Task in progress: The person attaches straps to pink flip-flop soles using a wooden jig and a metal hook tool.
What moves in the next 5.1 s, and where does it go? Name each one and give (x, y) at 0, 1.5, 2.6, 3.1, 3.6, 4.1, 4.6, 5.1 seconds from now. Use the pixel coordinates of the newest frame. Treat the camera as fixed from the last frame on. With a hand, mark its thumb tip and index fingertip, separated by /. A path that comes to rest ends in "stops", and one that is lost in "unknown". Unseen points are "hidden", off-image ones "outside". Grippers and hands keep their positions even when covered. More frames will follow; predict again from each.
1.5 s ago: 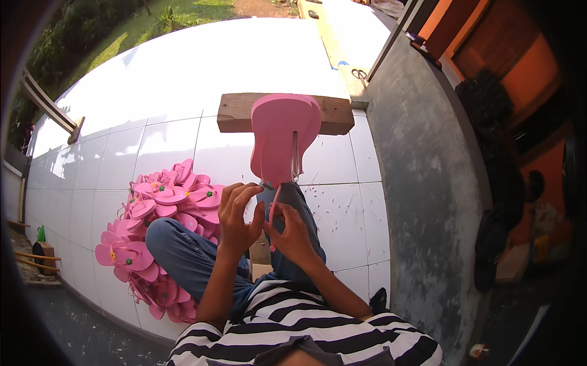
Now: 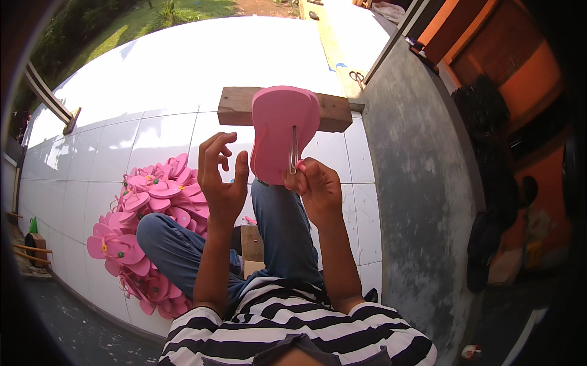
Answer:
pink flip-flop with green flower: (283, 135) (285, 165) (288, 238) (346, 219) stops
pink strap with yellow flower: (249, 221) (249, 221) (249, 221) (249, 221) (279, 220) (289, 200) (303, 180) (291, 172)
left hand: (246, 153)/(237, 139) (278, 147)/(267, 128) (263, 199)/(262, 191) (248, 206)/(241, 196) (275, 224)/(272, 220) (283, 186)/(281, 180) (288, 202)/(279, 192) (283, 200)/(273, 199)
right hand: (315, 163)/(299, 186) (311, 141)/(288, 129) (314, 241)/(309, 235) (367, 226)/(375, 221) (322, 177)/(319, 176) (289, 182)/(286, 176) (309, 180)/(305, 173) (294, 183)/(294, 172)

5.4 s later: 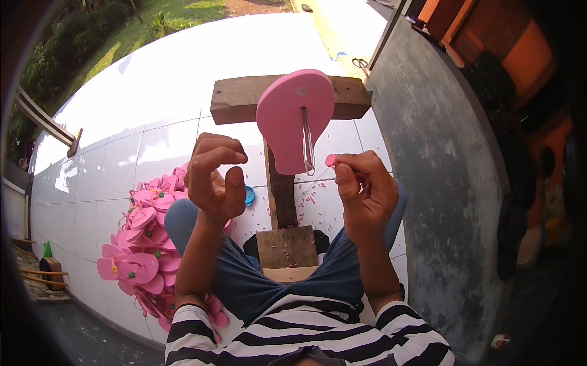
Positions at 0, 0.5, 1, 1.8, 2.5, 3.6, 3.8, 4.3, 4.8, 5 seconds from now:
pink flip-flop sole: (294, 120) (295, 119) (298, 120) (307, 159) (304, 172) (320, 280) (314, 249) (298, 217) (333, 207) (323, 195)
pink strap with yellow flower: (333, 163) (310, 155) (329, 177) hidden hidden (330, 318) (327, 261) (293, 258) (303, 245) (307, 238)
left hand: (246, 161)/(239, 153) (293, 86)/(290, 74) (292, 96)/(283, 79) (300, 154)/(293, 140) (301, 162)/(291, 146) (331, 267)/(319, 250) (316, 238)/(303, 223) (297, 233)/(279, 218) (290, 220)/(280, 199) (303, 208)/(297, 193)
right hand: (324, 171)/(324, 159) (319, 168)/(320, 156) (323, 139)/(333, 99) (326, 160)/(320, 140) (302, 168)/(310, 147) (338, 283)/(345, 253) (317, 257)/(343, 231) (322, 230)/(296, 229) (326, 220)/(337, 195) (313, 212)/(329, 184)

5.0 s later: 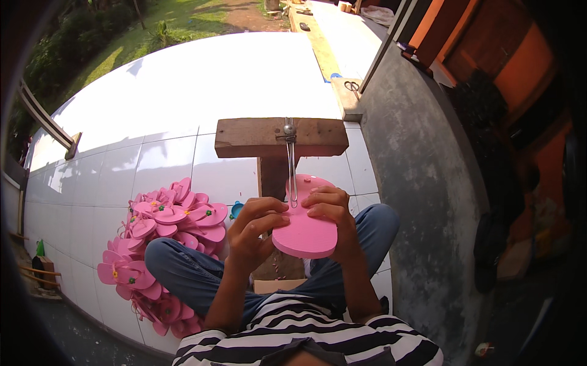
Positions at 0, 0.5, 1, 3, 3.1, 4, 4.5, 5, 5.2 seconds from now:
pink flip-flop sole: (307, 218) (317, 210) (306, 152) (306, 155) (306, 155) (308, 169) (304, 207) (314, 205) (311, 274)
pink strap with yellow flower: (292, 253) (303, 237) (294, 213) (297, 216) (297, 216) (291, 226) (283, 272) (278, 274) (296, 314)
left hand: (290, 228)/(284, 217) (297, 211)/(289, 192) (274, 194)/(269, 188) (288, 120)/(288, 130) (291, 125)/(290, 132) (299, 164)/(306, 151) (315, 192)/(317, 185) (321, 214)/(318, 207) (313, 256)/(316, 249)
right hand: (298, 231)/(311, 211) (305, 212)/(329, 177) (309, 192)/(337, 181) (293, 213)/(303, 207) (292, 213)/(302, 207) (303, 177)/(317, 124) (299, 192)/(301, 172) (303, 215)/(306, 190) (299, 266)/(315, 234)

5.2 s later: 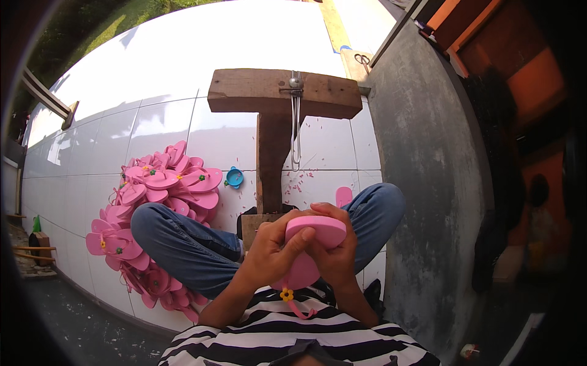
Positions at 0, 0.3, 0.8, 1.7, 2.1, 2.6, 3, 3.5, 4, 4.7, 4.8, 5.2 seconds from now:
pink flip-flop sole: (307, 251) (284, 220) (277, 225) (282, 194) (282, 190) (285, 172) (288, 100) (284, 110) (284, 110) (284, 110) (284, 110) (285, 117)
pink strap with yellow flower: (288, 295) (277, 228) (272, 232) hidden hidden (268, 250) (259, 186) (255, 182) (258, 182) (284, 186) (276, 181) (283, 182)
left hand: (313, 230)/(316, 222) (275, 185)/(280, 184) (269, 201)/(262, 185) (290, 220)/(247, 194) (300, 216)/(267, 188) (307, 180)/(270, 138) (294, 103)/(259, 63) (281, 226)/(291, 214) (276, 233)/(287, 218) (289, 195)/(291, 183) (271, 185)/(271, 167) (283, 92)/(274, 79)
right hand: (295, 241)/(316, 205) (273, 221)/(290, 212) (274, 237)/(281, 235) (301, 195)/(314, 183) (299, 186)/(317, 176) (299, 189)/(315, 179) (298, 129)/(313, 132) (274, 243)/(274, 230) (264, 240)/(263, 229) (322, 176)/(306, 181) (326, 169)/(304, 181) (317, 172)/(298, 185)

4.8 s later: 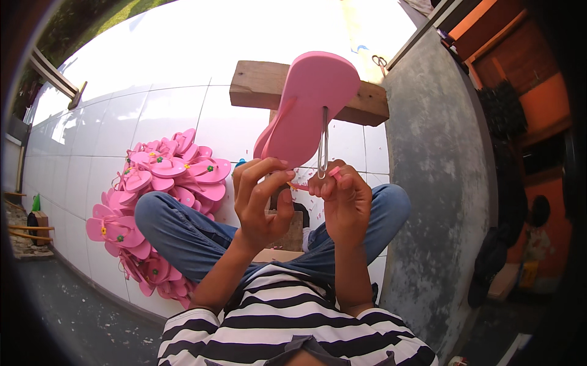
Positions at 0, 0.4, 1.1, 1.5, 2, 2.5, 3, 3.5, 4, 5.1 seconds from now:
pink flip-flop with green flower: (351, 197) (351, 197) (351, 197) (351, 197) (351, 197) (351, 197) (351, 197) (351, 197) (351, 197) (323, 205)
pink flip-flop sole: (305, 112) (306, 118) (312, 133) (308, 153) (299, 179) (296, 213) (276, 222) (274, 225) (290, 224) (335, 170)
pink strap with yellow flower: (293, 186) (302, 188) (301, 192) (301, 217) (310, 200) (295, 251) (293, 264) (294, 223) (299, 205) (329, 172)
left hand: (287, 188)/(290, 171) (309, 93)/(299, 77) (313, 126)/(308, 112) (308, 139)/(300, 127) (306, 184)/(287, 165) (295, 216)/(287, 202) (284, 205)/(275, 184) (236, 211)/(236, 198) (267, 244)/(272, 232) (309, 222)/(309, 196)
right hand: (347, 178)/(322, 187) (338, 181)/(315, 191) (330, 160)/(340, 141) (344, 148)/(324, 129) (330, 176)/(318, 157) (311, 228)/(319, 201) (291, 225)/(297, 199) (380, 224)/(375, 214) (338, 243)/(339, 242) (316, 240)/(350, 212)

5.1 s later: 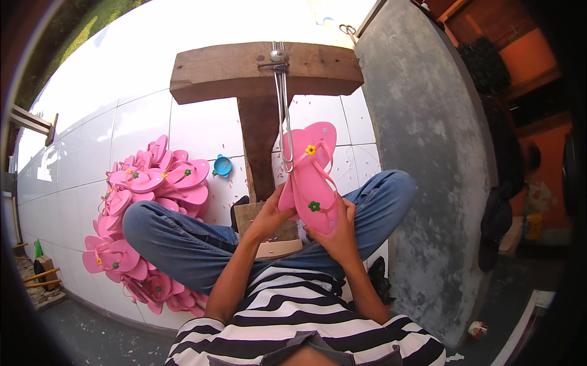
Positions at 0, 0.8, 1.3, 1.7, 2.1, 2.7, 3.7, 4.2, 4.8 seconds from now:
pink flip-flop with green flower: (312, 188) (312, 183) (293, 183) (291, 191) (193, 174) (70, 222) (115, 230) (107, 248) (107, 248)
pink flip-flop sole: (317, 148) (337, 168) (315, 170) (316, 181) (215, 160) (70, 203) (127, 240) (127, 242) (126, 246)
pink strap with yellow flower: (311, 152) (320, 179) (299, 185) (294, 205) (199, 183) (59, 221) (105, 228) (105, 230) (106, 234)
left hand: (299, 209)/(294, 181) (291, 220)/(293, 200) (284, 220)/(278, 203) (269, 231)/(266, 212) (195, 219)/(184, 201) (98, 240)/(87, 236) (131, 245)/(129, 246) (114, 214)/(97, 201) (243, 185)/(237, 167)
right hand: (310, 227)/(340, 191) (294, 231)/(331, 203) (278, 235)/(314, 204) (275, 242)/(287, 217) (266, 233)/(261, 226) (259, 234)/(259, 231) (264, 231)/(264, 229) (263, 232)/(264, 230) (280, 159)/(285, 165)

